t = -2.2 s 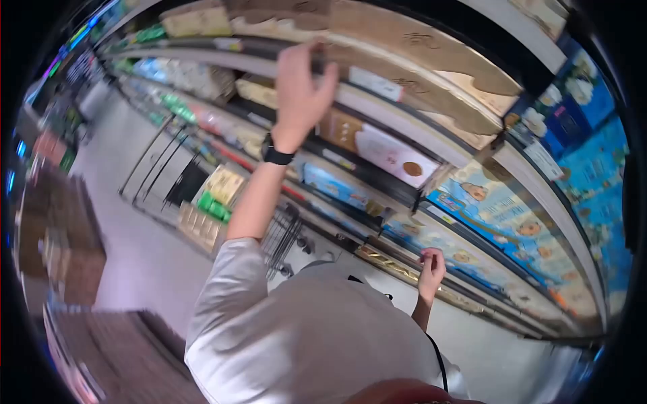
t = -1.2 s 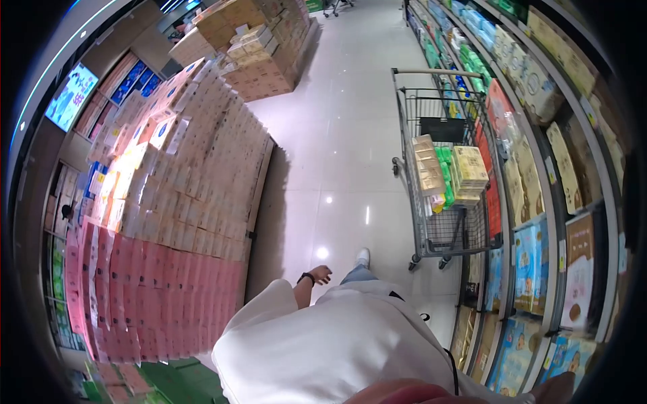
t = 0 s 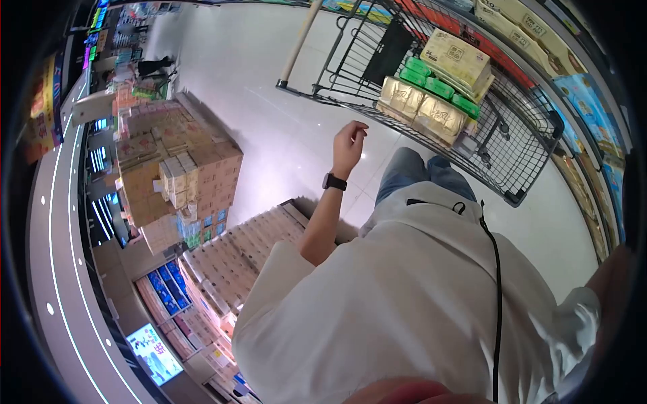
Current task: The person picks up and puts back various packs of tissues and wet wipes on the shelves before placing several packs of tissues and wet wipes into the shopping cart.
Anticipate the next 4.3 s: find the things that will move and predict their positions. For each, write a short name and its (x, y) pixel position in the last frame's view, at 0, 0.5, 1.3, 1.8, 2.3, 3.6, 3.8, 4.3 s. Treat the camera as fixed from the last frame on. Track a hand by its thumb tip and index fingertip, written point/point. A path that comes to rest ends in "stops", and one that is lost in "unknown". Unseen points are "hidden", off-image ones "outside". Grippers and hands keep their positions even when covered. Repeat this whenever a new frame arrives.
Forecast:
gold-brown tissue pack: (441, 118) (445, 132) (397, 88) (502, 136) (545, 247) hidden hidden hidden
gold-brown tissue pack: (399, 99) (410, 99) (342, 71) (309, 52) stops
left hand: (361, 131)/(367, 128) (403, 89)/(404, 75) (351, 75)/(351, 62) (478, 105)/(486, 92) (543, 235)/(559, 213) unknown

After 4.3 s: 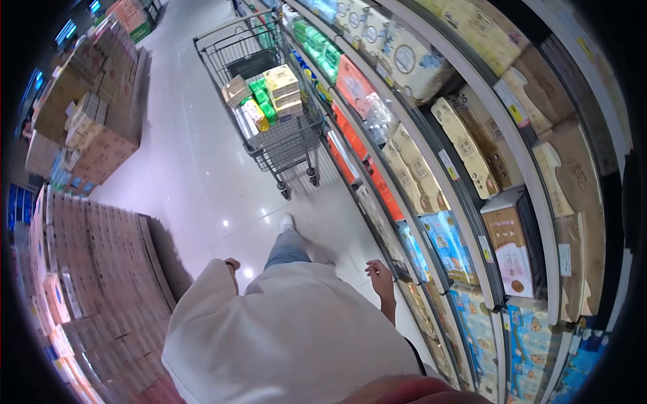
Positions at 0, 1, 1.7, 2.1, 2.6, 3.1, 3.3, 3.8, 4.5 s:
wire shopping cart: (265, 101) (239, 81) (255, 80) (258, 87) stops
gold-brown tissue pack: (236, 91) (236, 91) (234, 71) (236, 92) (247, 77) (215, 166) (210, 193) (296, 190) (546, 109)
left hand: (238, 263)/(238, 267) (179, 155)/(182, 155) (231, 66)/(230, 69) (236, 97)/(235, 100) (240, 62)/(244, 64) (212, 138)/(230, 144) (204, 166)/(225, 170) (274, 152)/(309, 149) (508, 63)/(517, 46)
right hand: (372, 266)/(369, 263) (228, 137)/(231, 132) (248, 116)/(251, 120) (235, 86)/(242, 94) (245, 75)/(252, 85) (202, 171)/(210, 180) (196, 207)/(206, 207) (269, 198)/(298, 212) (553, 119)/(578, 118)

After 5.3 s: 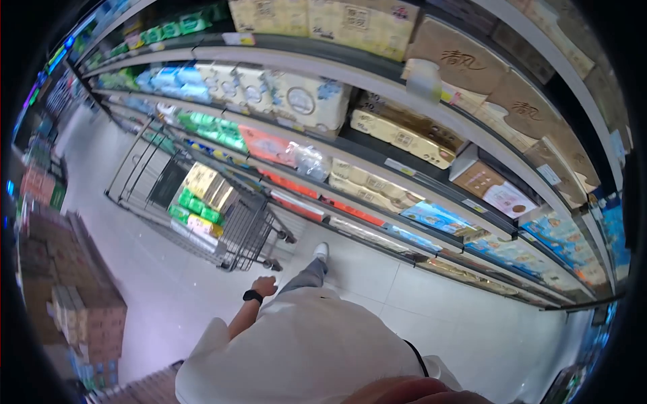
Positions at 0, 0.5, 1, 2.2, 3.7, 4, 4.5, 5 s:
pale yellow tissue multipack: (202, 180) (202, 180) (202, 180) (202, 180) (233, 311) (276, 286) (340, 24) (357, 27)
left hand: (277, 285)/(275, 282) (236, 328)/(238, 329) (172, 325)/(174, 323) (185, 180)/(187, 179) (212, 290)/(215, 288) (254, 264)/(261, 256) (259, 31)/(263, 14) (304, 18)/(302, 14)
right hand: (370, 320)/(368, 320) (359, 308)/(358, 307) (249, 274)/(250, 276) (202, 195)/(213, 199) (227, 336)/(236, 339) (267, 310)/(281, 313) (360, 49)/(385, 39) (396, 45)/(403, 44)

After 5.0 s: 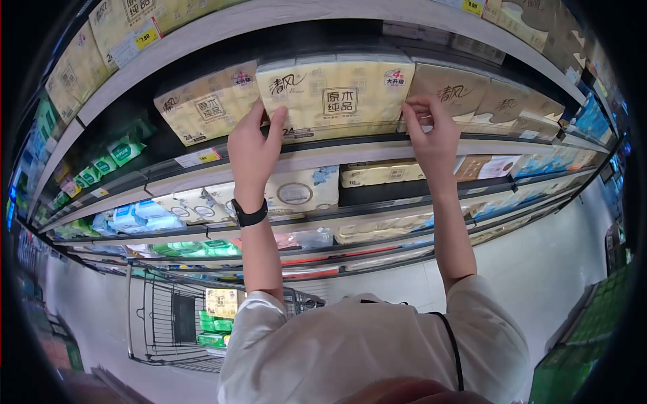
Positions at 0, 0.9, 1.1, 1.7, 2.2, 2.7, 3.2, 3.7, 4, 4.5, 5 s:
pale yellow tissue multipack: (221, 302) (221, 302) (221, 302) (221, 302) (221, 302) (224, 303) (220, 311) (225, 352) (215, 358) (200, 357) (260, 313)
left hand: (283, 110)/(272, 103) (285, 370)/(278, 361) (291, 387)/(287, 378) outside (175, 381)/(178, 379) (199, 309)/(200, 305) (205, 313)/(204, 303) (206, 354)/(204, 348) (201, 359)/(195, 351) (184, 362)/(182, 354) (236, 358)/(214, 336)
right hand: (404, 111)/(409, 106) (416, 314)/(416, 314) (388, 336)/(388, 336) (309, 364)/(309, 364) (287, 365)/(288, 364) (241, 326)/(245, 323) (228, 321)/(240, 316) (234, 363)/(247, 358) (222, 371)/(234, 369) (214, 368)/(223, 363) (292, 329)/(296, 312)

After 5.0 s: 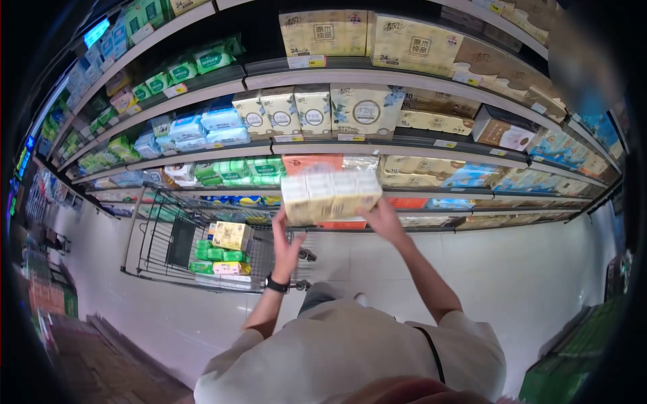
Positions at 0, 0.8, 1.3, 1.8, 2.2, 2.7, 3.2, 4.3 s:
wire shopping cart: (210, 247) (210, 247) (210, 247) (210, 247) (210, 247) (192, 242) (194, 238) (169, 239)
pale yellow tissue multipack: (331, 197) (327, 36) (335, 42) stops
left hand: (302, 236)/(285, 210) (295, 37)/(278, 37) (278, 111)/(274, 106) (336, 364)/(339, 367) (295, 353)/(297, 354) (243, 379)/(245, 378) (186, 274)/(185, 274) (174, 268)/(174, 269)
right hand: (360, 211)/(364, 197) (371, 44)/(375, 33) (397, 105)/(395, 103) (339, 192)/(337, 192) (256, 262)/(255, 262) (244, 287)/(241, 283) (243, 282)/(234, 278) (213, 273)/(212, 269)

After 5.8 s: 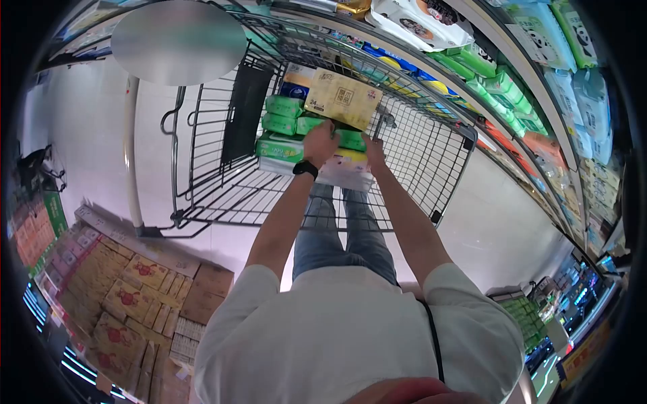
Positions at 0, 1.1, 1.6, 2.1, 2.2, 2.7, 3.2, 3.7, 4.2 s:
pale yellow tissue multipack: (344, 99) (469, 243) (537, 286) (603, 250) (621, 243) hidden hidden hidden hidden
left hand: (340, 137)/(331, 127) (497, 298)/(509, 276) (548, 323)/(547, 315) (597, 326)/(616, 282) unknown
right hand: (362, 134)/(373, 139) (509, 314)/(508, 317) (521, 367)/(540, 365) (590, 309)/(598, 309) unknown

